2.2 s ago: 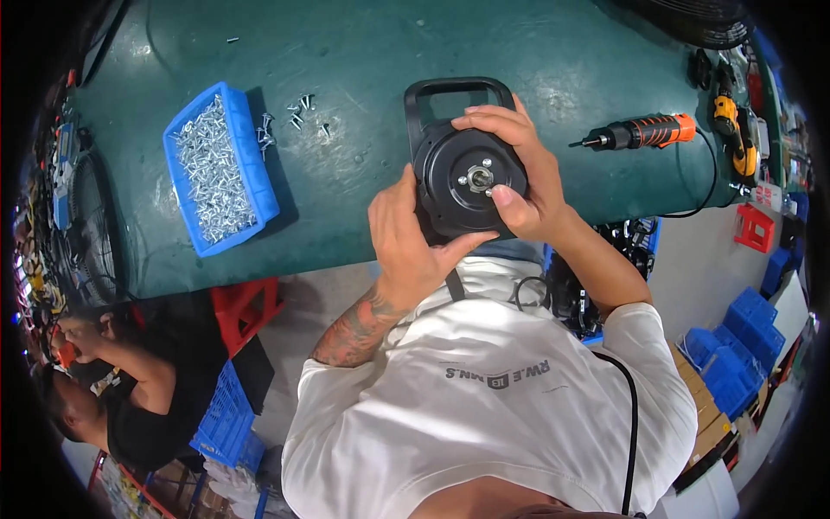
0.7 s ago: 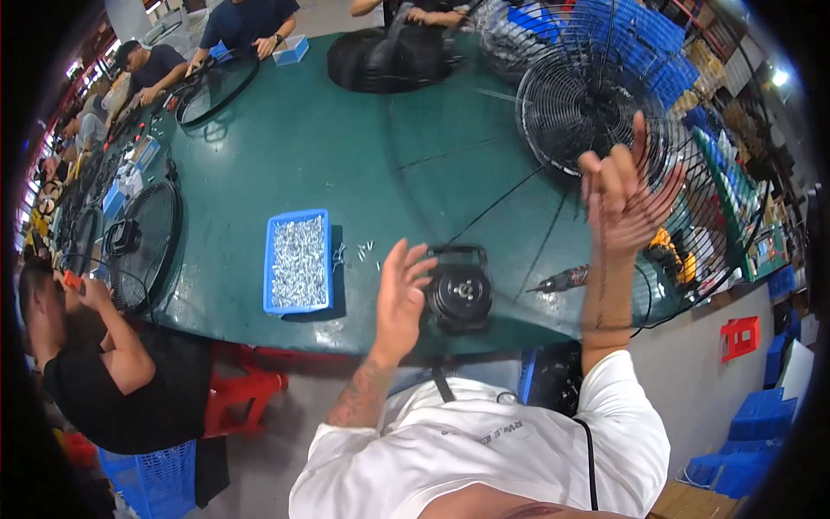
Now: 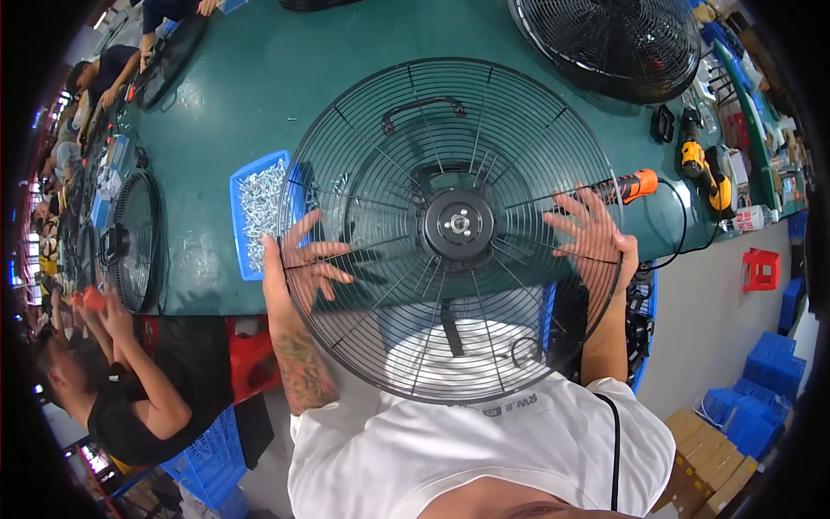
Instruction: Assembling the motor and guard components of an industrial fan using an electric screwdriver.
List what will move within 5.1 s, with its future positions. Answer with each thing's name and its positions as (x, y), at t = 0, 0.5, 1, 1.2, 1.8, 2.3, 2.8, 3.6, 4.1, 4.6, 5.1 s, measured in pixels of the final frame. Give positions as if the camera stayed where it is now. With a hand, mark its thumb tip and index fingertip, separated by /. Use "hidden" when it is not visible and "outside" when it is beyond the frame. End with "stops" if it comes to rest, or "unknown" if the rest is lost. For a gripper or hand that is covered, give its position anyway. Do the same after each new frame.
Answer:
orange and black electric screwdriver: (615, 191) (615, 191) (615, 191) (615, 191) (611, 171) (609, 171) (635, 175) (722, 329) (663, 376) (626, 311) (587, 109)
small silver screw: hidden hidden hidden hidden hidden hidden hidden hidden (497, 282) (498, 269) (528, 182)
small silver screw: hidden hidden hidden hidden hidden (225, 231) (244, 215) hidden hidden hidden hidden
left hand: (262, 235)/(319, 215) (296, 236)/(291, 218) (281, 228)/(275, 209) (264, 230)/(250, 208) (276, 237)/(274, 225) (221, 221)/(224, 213) (231, 198)/(241, 179) (460, 245)/(466, 234) (498, 289)/(500, 273) (491, 280)/(487, 254) (244, 248)/(259, 234)
right hand: (622, 232)/(578, 184) (605, 248)/(572, 203) (622, 226)/(602, 198) (639, 192)/(636, 193) (619, 159)/(638, 153) (620, 161)/(636, 152) (645, 169)/(664, 159) (767, 300)/(771, 184) (715, 388)/(744, 280) (684, 335)/(673, 219) (548, 92)/(549, 59)

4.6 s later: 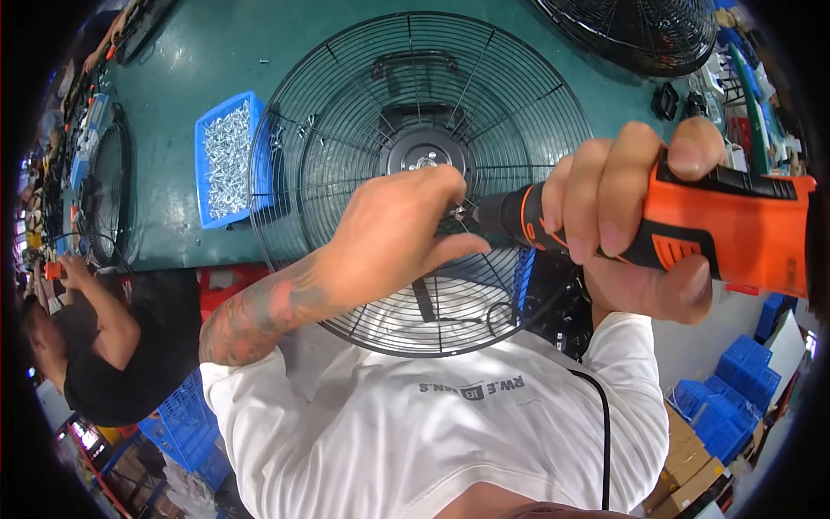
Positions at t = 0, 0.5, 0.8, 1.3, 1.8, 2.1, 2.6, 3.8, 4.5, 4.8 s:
round black wire fan guard: (423, 175) (423, 175) (423, 175) (429, 180) (435, 184) (437, 185) (423, 176) stops
orange and black electric screwdriver: (655, 223) (580, 40) (548, 43) (484, 29) (388, 42) (392, 37) (443, 27) (241, 97) (265, 79) (278, 70)
small silver screw: (458, 211) (501, 111) (482, 106) (410, 103) (386, 107) (385, 104) hidden hidden hidden hidden
left hand: (458, 232)/(454, 200) (197, 189)/(215, 175) (198, 179)/(213, 179) (265, 174)/(271, 175) (266, 173)/(269, 177) (265, 172)/(270, 175) (261, 184)/(264, 159) (262, 154)/(256, 145) (266, 155)/(270, 148) (266, 158)/(269, 149)
right hand: (692, 319)/(689, 155) (532, 14)/outside (480, 31)/(486, 10) (463, 64)/(477, 25) (464, 75)/(469, 36) (469, 82)/(460, 35) unknown

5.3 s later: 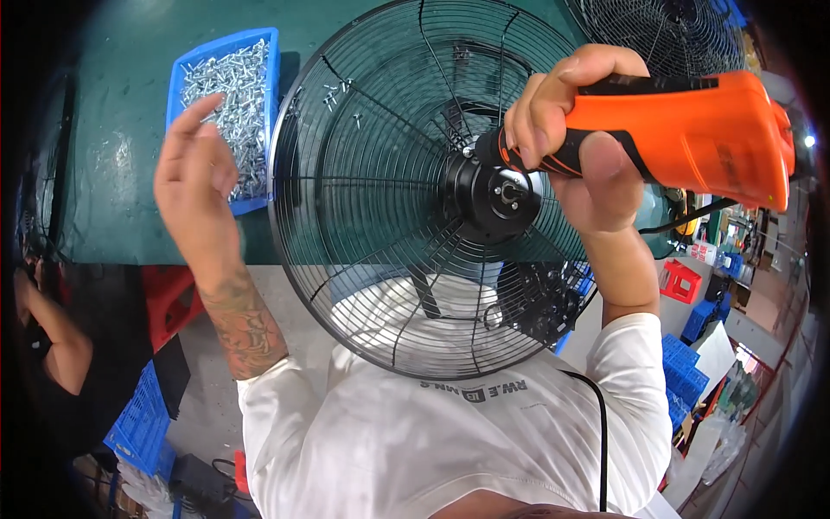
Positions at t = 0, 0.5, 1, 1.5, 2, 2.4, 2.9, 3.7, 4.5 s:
orange and black electric screwdriver: (635, 136) (733, 194) (715, 337) (685, 371) (664, 380) (639, 344) (601, 304) (634, 366) (675, 381)
small silver screw: hidden hidden (467, 218) (483, 253) (477, 243) (470, 229) (463, 218) stops
small silver screw: hidden hidden hidden hidden hidden (297, 171) (320, 159) (358, 143) (511, 277)
left hand: (217, 129)/(221, 102) (334, 126)/(369, 122) (475, 252)/(488, 234) (483, 289)/(539, 242) (475, 304)/(523, 246) (287, 146)/(321, 98) (309, 125)/(326, 76) (371, 168)/(397, 118) (494, 301)/(572, 246)
right hand: (594, 141)/(555, 57) (723, 230)/(702, 81) (722, 408)/(772, 337) (694, 428)/(751, 386) (673, 444)/(731, 397) (635, 405)/(653, 269) (567, 363)/(579, 275) (611, 421)/(632, 335) (682, 453)/(730, 419)

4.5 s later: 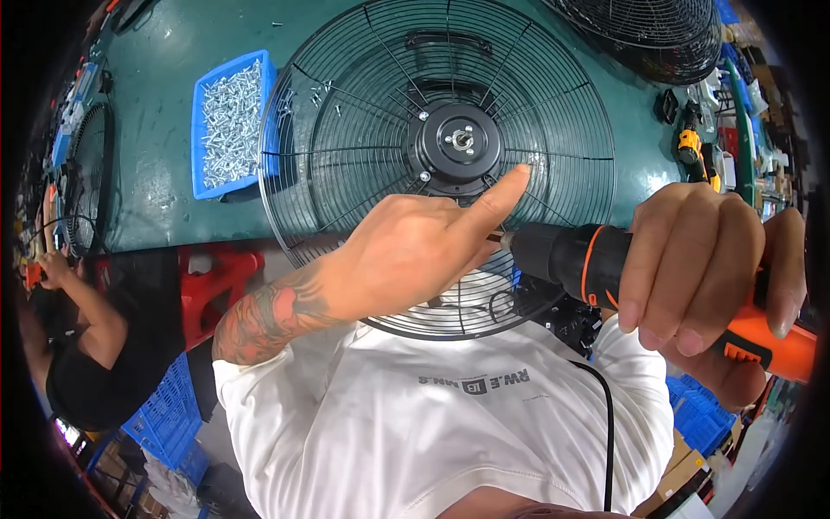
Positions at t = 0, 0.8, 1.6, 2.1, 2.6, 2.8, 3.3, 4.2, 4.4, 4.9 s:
round black wire fan guard: (453, 156) (453, 156) (461, 169) (460, 162) (436, 168) (430, 172) (427, 179) (441, 165) (440, 163) (447, 158)
orange and black electric screwdriver: (661, 285) (657, 193) (597, 163) (635, 162) (609, 51) (598, 46) (519, 33) (565, 56) (554, 63) (677, 36)
small silver screw: (495, 237) (498, 181) hidden hidden (485, 184) (485, 184) (485, 184) (485, 184) (485, 184) hidden
left hand: (464, 250)/(518, 169) (367, 122)/(315, 46) (283, 98)/(284, 72) (277, 96)/(281, 67) (278, 98)/(282, 71) (276, 97)/(278, 71) (272, 100)/(274, 73) (278, 101)/(281, 76) (280, 108)/(284, 81) (288, 121)/(328, 117)
right hand: (704, 410)/(766, 324) (680, 272)/(670, 145) (589, 243)/(574, 143) (657, 247)/(606, 143) (545, 39)/(549, 21) (540, 44)/(544, 24) (515, 100)/(488, 62) (517, 94)/(500, 65) (501, 78)/(503, 57) (679, 21)/outside

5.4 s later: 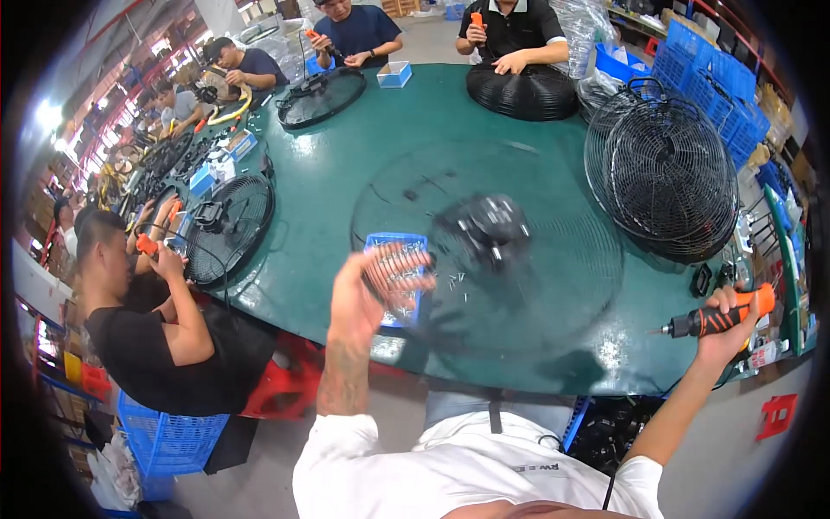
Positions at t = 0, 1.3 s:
orange and black electric screwdriver: (720, 315) (665, 332)
left hand: (370, 243)/(403, 245) (521, 395)/(538, 374)
right hand: (754, 298)/(741, 286) (682, 349)/(679, 344)

